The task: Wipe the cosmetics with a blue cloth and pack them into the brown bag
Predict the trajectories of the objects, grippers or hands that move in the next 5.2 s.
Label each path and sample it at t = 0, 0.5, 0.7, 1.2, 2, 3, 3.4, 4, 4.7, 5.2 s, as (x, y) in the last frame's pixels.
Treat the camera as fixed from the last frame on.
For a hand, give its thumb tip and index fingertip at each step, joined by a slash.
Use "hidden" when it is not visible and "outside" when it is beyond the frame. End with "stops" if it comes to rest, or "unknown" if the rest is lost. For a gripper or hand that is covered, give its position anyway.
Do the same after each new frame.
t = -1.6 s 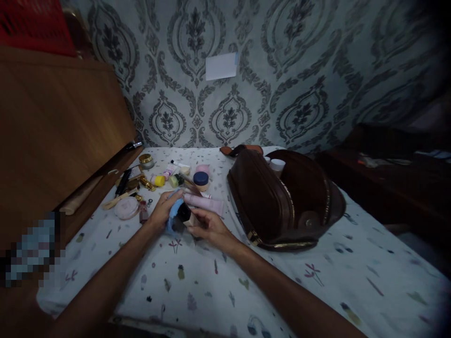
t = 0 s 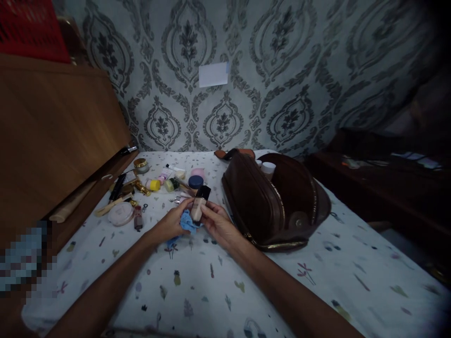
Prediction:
blue cloth: (185, 223) (180, 223) (176, 221) (175, 220) (201, 229) (179, 221) (178, 220) (178, 221) (177, 219) (174, 219)
foundation bottle with black cap: (199, 205) (195, 213) (194, 216) (195, 215) (197, 199) (192, 214) (192, 213) (193, 215) stops
left hand: (194, 229)/(196, 199) (193, 216)/(190, 194) (187, 204)/(189, 197) (183, 195)/(185, 199) (205, 228)/(211, 215) (185, 201)/(187, 205) (185, 201)/(188, 204) (188, 205)/(189, 206) (187, 204)/(192, 203) (182, 201)/(189, 195)
right hand: (200, 206)/(197, 202) (199, 207)/(196, 208) (197, 210)/(192, 213) (196, 212)/(191, 211) (205, 202)/(202, 197) (188, 219)/(187, 205) (189, 219)/(188, 204) (189, 220)/(191, 202) (189, 220)/(189, 204) (198, 204)/(187, 216)

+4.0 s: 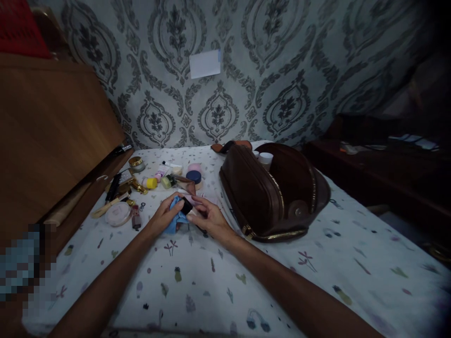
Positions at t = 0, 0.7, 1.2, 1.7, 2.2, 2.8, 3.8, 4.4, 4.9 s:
blue cloth: (175, 218) (175, 216) (171, 216) (183, 211) (195, 206) (185, 210) (173, 213) (177, 212) (209, 223)
foundation bottle with black cap: (191, 211) (191, 210) (191, 212) (190, 209) (194, 196) (191, 220) (188, 222) (190, 225) (202, 200)
left hand: (184, 201)/(186, 202) (184, 200)/(189, 199) (178, 197)/(185, 191) unknown
right hand: (186, 216)/(189, 198) (186, 216)/(186, 200) (195, 199)/(185, 213) (193, 204)/(190, 205) (199, 199)/(197, 198) (186, 223)/(186, 200) (188, 217)/(182, 211) (189, 214)/(186, 205) (203, 193)/(199, 200)

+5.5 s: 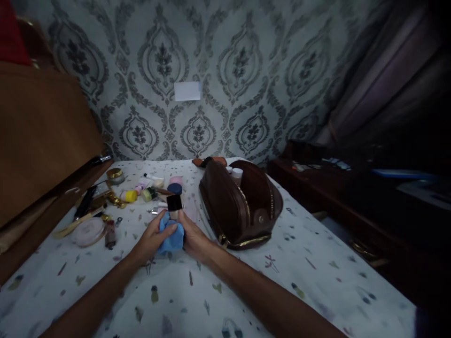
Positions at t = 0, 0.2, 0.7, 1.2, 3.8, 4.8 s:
blue cloth: (171, 237) (169, 232) (169, 231) (179, 232) (222, 203) (221, 203)
foundation bottle with black cap: (175, 209) (176, 206) (188, 213) (204, 209) hidden (247, 184)
left hand: (178, 222)/(177, 213) (176, 220)/(173, 212) (178, 228)/(171, 217) (183, 218)/(179, 212) (228, 189)/(234, 190) (227, 190)/(234, 190)
right hand: (179, 208)/(166, 212) (177, 210)/(171, 211) (178, 216)/(182, 207) (197, 216)/(198, 207) unknown

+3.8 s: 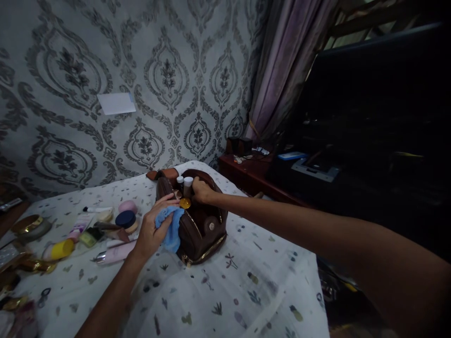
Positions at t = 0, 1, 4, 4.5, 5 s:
blue cloth: (170, 227) (170, 228) (107, 301) (110, 298) (110, 292)
round jar with gold lid: (31, 228) (31, 228) hidden hidden (51, 220)

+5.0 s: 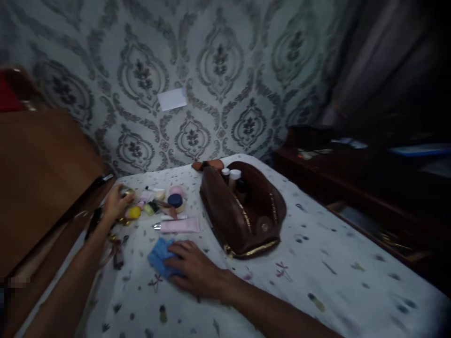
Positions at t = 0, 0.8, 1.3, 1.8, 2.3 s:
blue cloth: (162, 256) (160, 261) (162, 256) (176, 250) (168, 249)
round jar with gold lid: (126, 193) hidden hidden (140, 260) (152, 250)
left hand: (133, 192)/(126, 187) (136, 213)/(135, 209) (146, 231)/(146, 220) (149, 254)/(150, 237) (159, 252)/(155, 234)
right hand: (169, 282)/(162, 267) (168, 277)/(159, 268) (174, 264)/(164, 264) (176, 255)/(172, 241) (173, 268)/(168, 254)

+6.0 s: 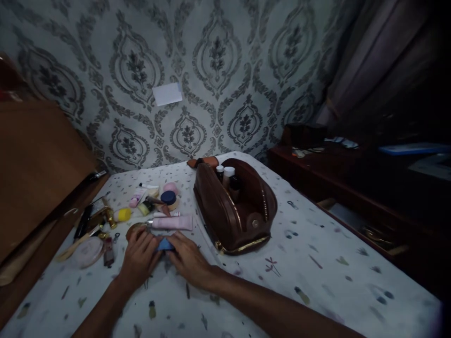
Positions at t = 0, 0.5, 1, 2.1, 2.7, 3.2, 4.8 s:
blue cloth: (165, 245) (167, 243) (135, 237) (143, 248) (152, 247) (150, 252) (148, 245)
round jar with gold lid: (137, 233) (137, 233) hidden (156, 256) (160, 250) (162, 249) (159, 240)
left hand: (159, 245)/(163, 241) (161, 246)/(164, 242) (120, 229)/(123, 216) (140, 228)/(142, 220) (156, 255)/(156, 234) (152, 258)/(148, 244) (147, 249)/(156, 227)
right hand: (168, 252)/(161, 247) (173, 250)/(173, 246) (170, 251)/(163, 244) (151, 276)/(149, 241) (149, 271)/(153, 242) (148, 281)/(157, 240) (158, 247)/(162, 229)

